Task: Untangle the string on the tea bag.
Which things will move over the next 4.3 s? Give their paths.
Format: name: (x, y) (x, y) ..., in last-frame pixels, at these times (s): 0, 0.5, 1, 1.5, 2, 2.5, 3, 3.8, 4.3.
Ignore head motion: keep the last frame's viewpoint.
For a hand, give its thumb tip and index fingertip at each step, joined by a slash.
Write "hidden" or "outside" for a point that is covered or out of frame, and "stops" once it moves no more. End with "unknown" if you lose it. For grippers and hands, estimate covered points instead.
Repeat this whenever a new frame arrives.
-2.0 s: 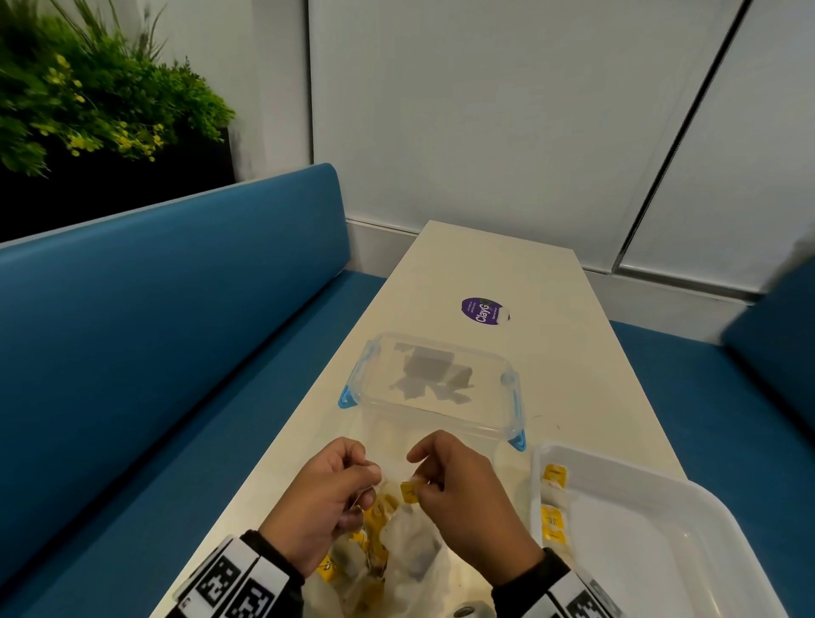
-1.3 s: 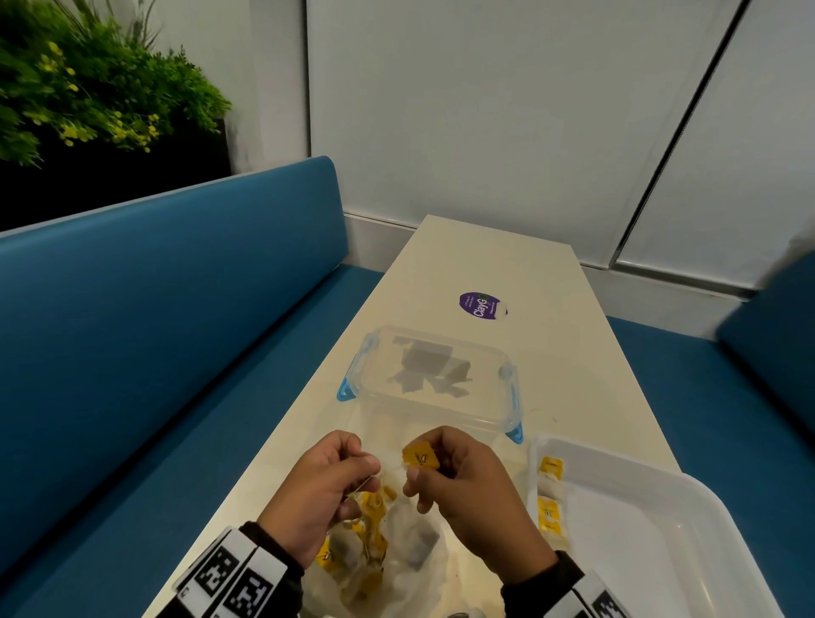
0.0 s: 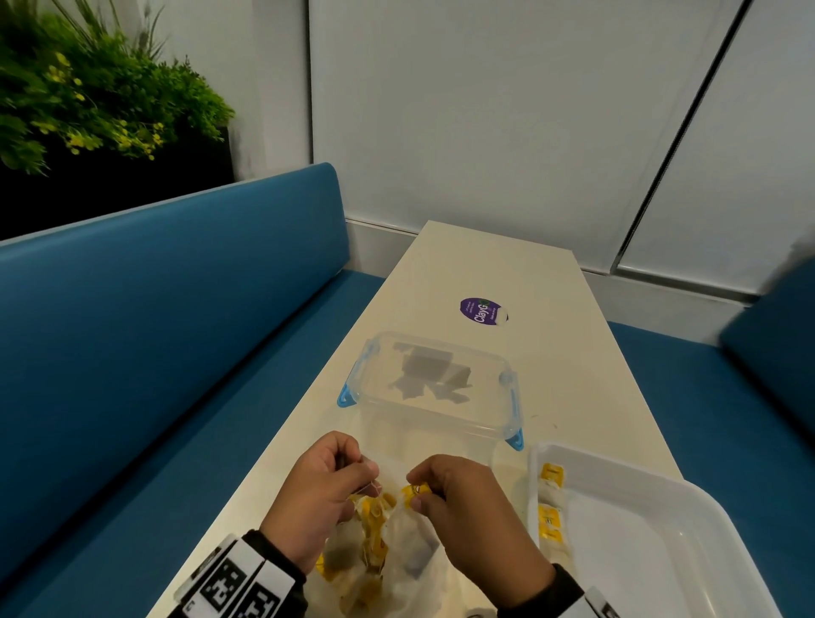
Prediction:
left hand: (371, 467)/(360, 466) (379, 470)/(365, 468) (384, 475)/(365, 465) (386, 469)/(365, 471) (390, 469)/(366, 467) (387, 461)/(356, 461) (390, 464)/(381, 440) (390, 456)/(389, 445) (384, 454)/(387, 457)
right hand: (407, 484)/(399, 465) (389, 482)/(391, 480) (390, 473)/(385, 481) (402, 451)/(400, 462) (399, 452)/(414, 467) (394, 462)/(398, 469) (400, 459)/(403, 454) (387, 453)/(390, 459) (381, 480)/(392, 458)

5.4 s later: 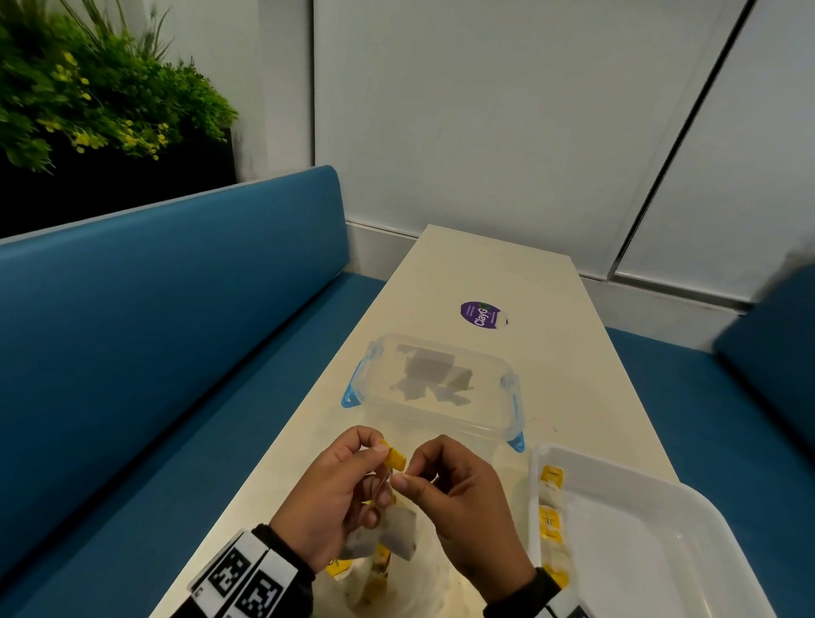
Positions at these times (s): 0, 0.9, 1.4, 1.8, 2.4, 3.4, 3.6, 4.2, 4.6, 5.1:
left hand: (384, 448)/(386, 459) (383, 447)/(390, 460) (391, 452)/(402, 466) (383, 461)/(401, 459) (405, 463)/(404, 473) (410, 468)/(426, 488) (409, 470)/(420, 486) (382, 467)/(393, 480) (370, 462)/(372, 484) (355, 447)/(356, 468)
right hand: (388, 479)/(406, 485) (383, 482)/(393, 487) (392, 465)/(405, 467) (444, 444)/(427, 436) (440, 452)/(429, 447) (418, 514)/(409, 513) (419, 526)/(409, 523) (429, 501)/(430, 489) (433, 465)/(433, 457) (438, 457)/(428, 449)

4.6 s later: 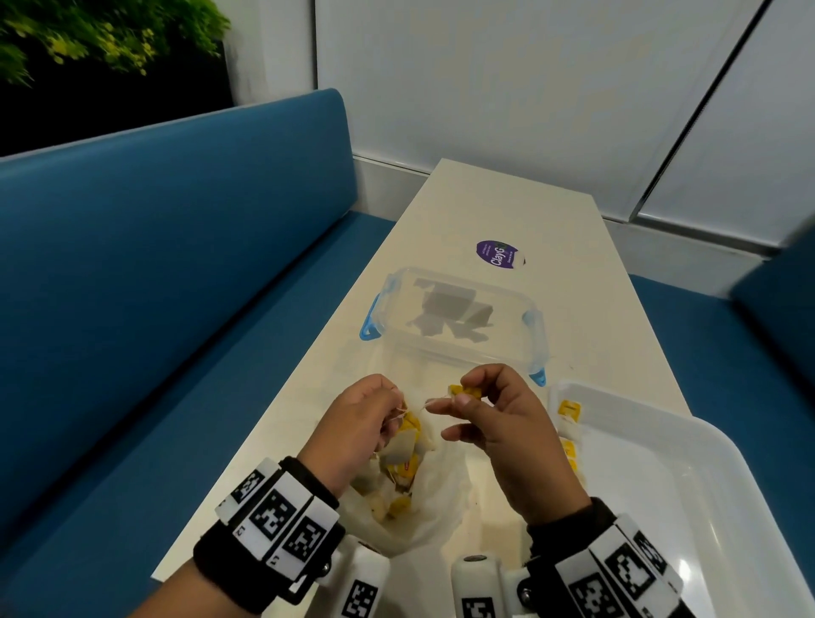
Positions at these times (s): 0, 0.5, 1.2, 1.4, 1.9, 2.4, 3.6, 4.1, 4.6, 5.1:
left hand: (394, 391)/(397, 412) (378, 376)/(380, 396) (413, 404)/(431, 393) (417, 409)/(430, 408) (413, 406)/(419, 410) (401, 391)/(417, 407) (407, 379)/(411, 400) (400, 377)/(407, 396) (398, 381)/(404, 401) (380, 375)/(392, 390)
right hand: (458, 394)/(460, 387) (463, 387)/(455, 378) (454, 382)/(444, 376) (452, 383)/(443, 375) (458, 394)/(439, 384) (402, 395)/(412, 394) (438, 381)/(444, 387) (427, 396)/(420, 396) (435, 401)/(427, 373) (445, 391)/(440, 365)

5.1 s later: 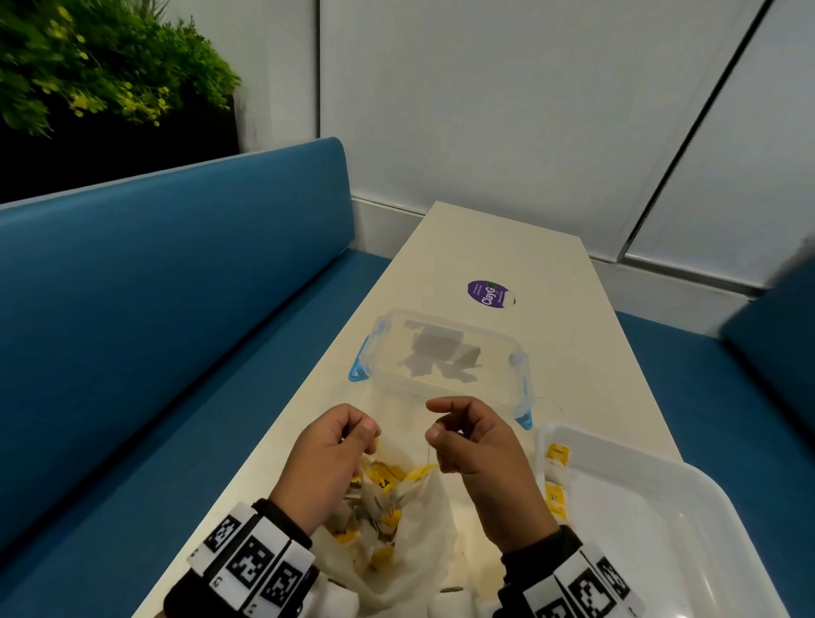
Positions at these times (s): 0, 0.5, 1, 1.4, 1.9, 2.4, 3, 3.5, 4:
tangled bunch of yellow-tagged tea bags: (379, 502) (387, 520) (381, 526) (387, 521) (391, 512) (394, 521) (397, 518) (390, 531) (373, 509)
single tea bag with yellow tag: (410, 487) (427, 462) (431, 479) (437, 469) (628, 506) (643, 588) outside outside outside
left hand: (366, 418)/(377, 434) (436, 479)/(431, 423) (422, 462)/(431, 424) (435, 446)/(433, 405) (395, 433)/(412, 448) (397, 458)/(414, 471) (404, 456)/(421, 468) (424, 448)/(442, 466) (377, 426)/(402, 416)
right hand: (429, 435)/(423, 410) (439, 413)/(424, 387) (458, 419)/(420, 388) (439, 446)/(447, 455) (629, 477)/(626, 490) (639, 565)/(629, 567) outside (485, 502)/(492, 452) (444, 422)/(444, 428)

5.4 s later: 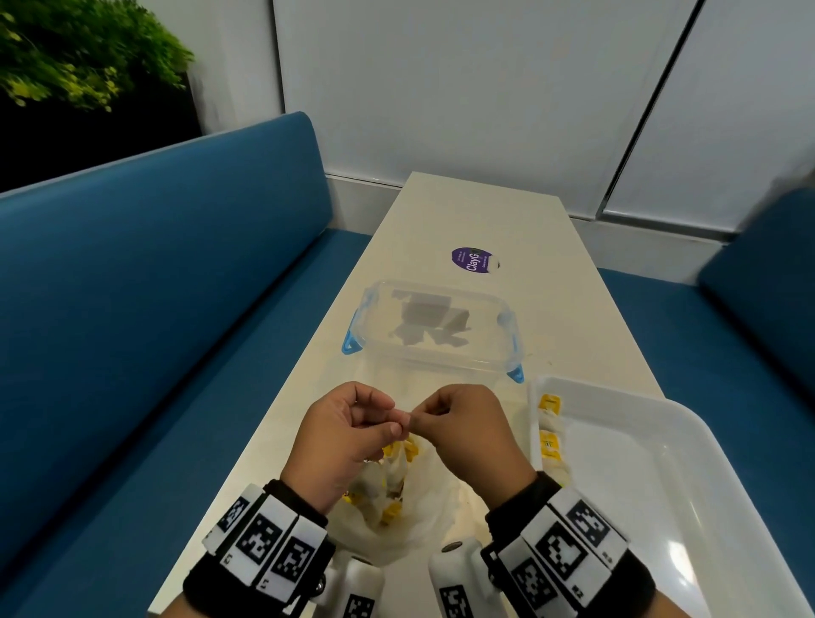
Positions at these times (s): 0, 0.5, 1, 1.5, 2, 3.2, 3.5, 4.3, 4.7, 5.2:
left hand: (398, 428)/(389, 409) (393, 416)/(385, 400) (395, 419)/(384, 404) (385, 422)/(381, 408) (396, 427)/(394, 433) (360, 401)/(367, 413) (389, 427)/(392, 431) (387, 417)/(396, 427) (402, 420)/(402, 420) (398, 417)/(398, 423)
right hand: (400, 409)/(412, 423) (408, 406)/(408, 421) (392, 411)/(400, 432) (409, 415)/(402, 427) (398, 419)/(402, 435) (402, 422)/(403, 438) (400, 420)/(402, 433) (407, 412)/(401, 422) (414, 409)/(405, 424) (410, 408)/(402, 399)

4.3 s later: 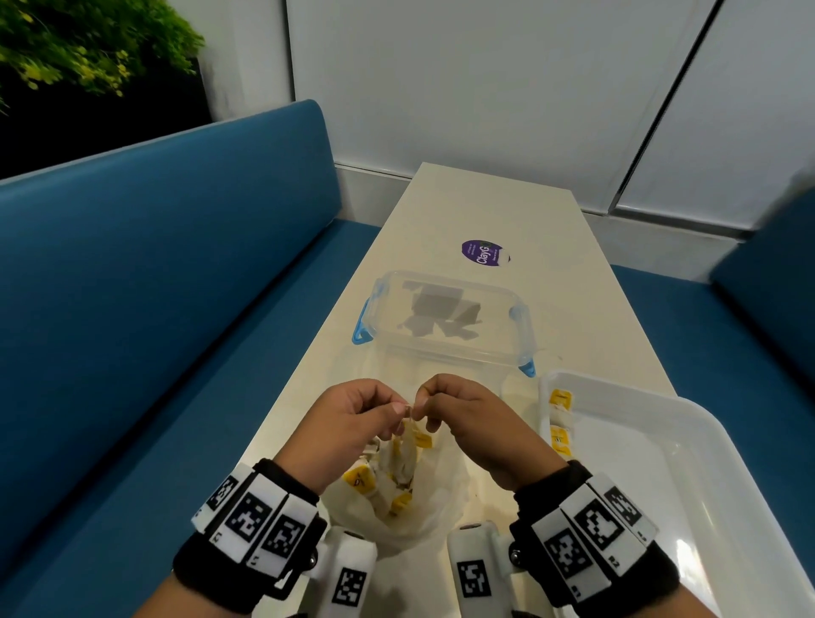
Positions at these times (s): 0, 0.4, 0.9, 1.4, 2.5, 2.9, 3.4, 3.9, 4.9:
left hand: (399, 408)/(407, 418) (414, 411)/(413, 412) (409, 408)/(410, 414) (405, 411)/(406, 415) (403, 428)/(407, 432) (400, 414)/(407, 424) (396, 412)/(408, 423) (396, 409)/(404, 419) (399, 418)/(395, 418)
right hand: (419, 403)/(413, 413) (426, 401)/(418, 415) (422, 399)/(415, 390) (394, 423)/(398, 419) (445, 402)/(432, 384) (447, 408)/(428, 395) (399, 435)/(408, 412) (399, 412)/(405, 417) (405, 405)/(406, 410)

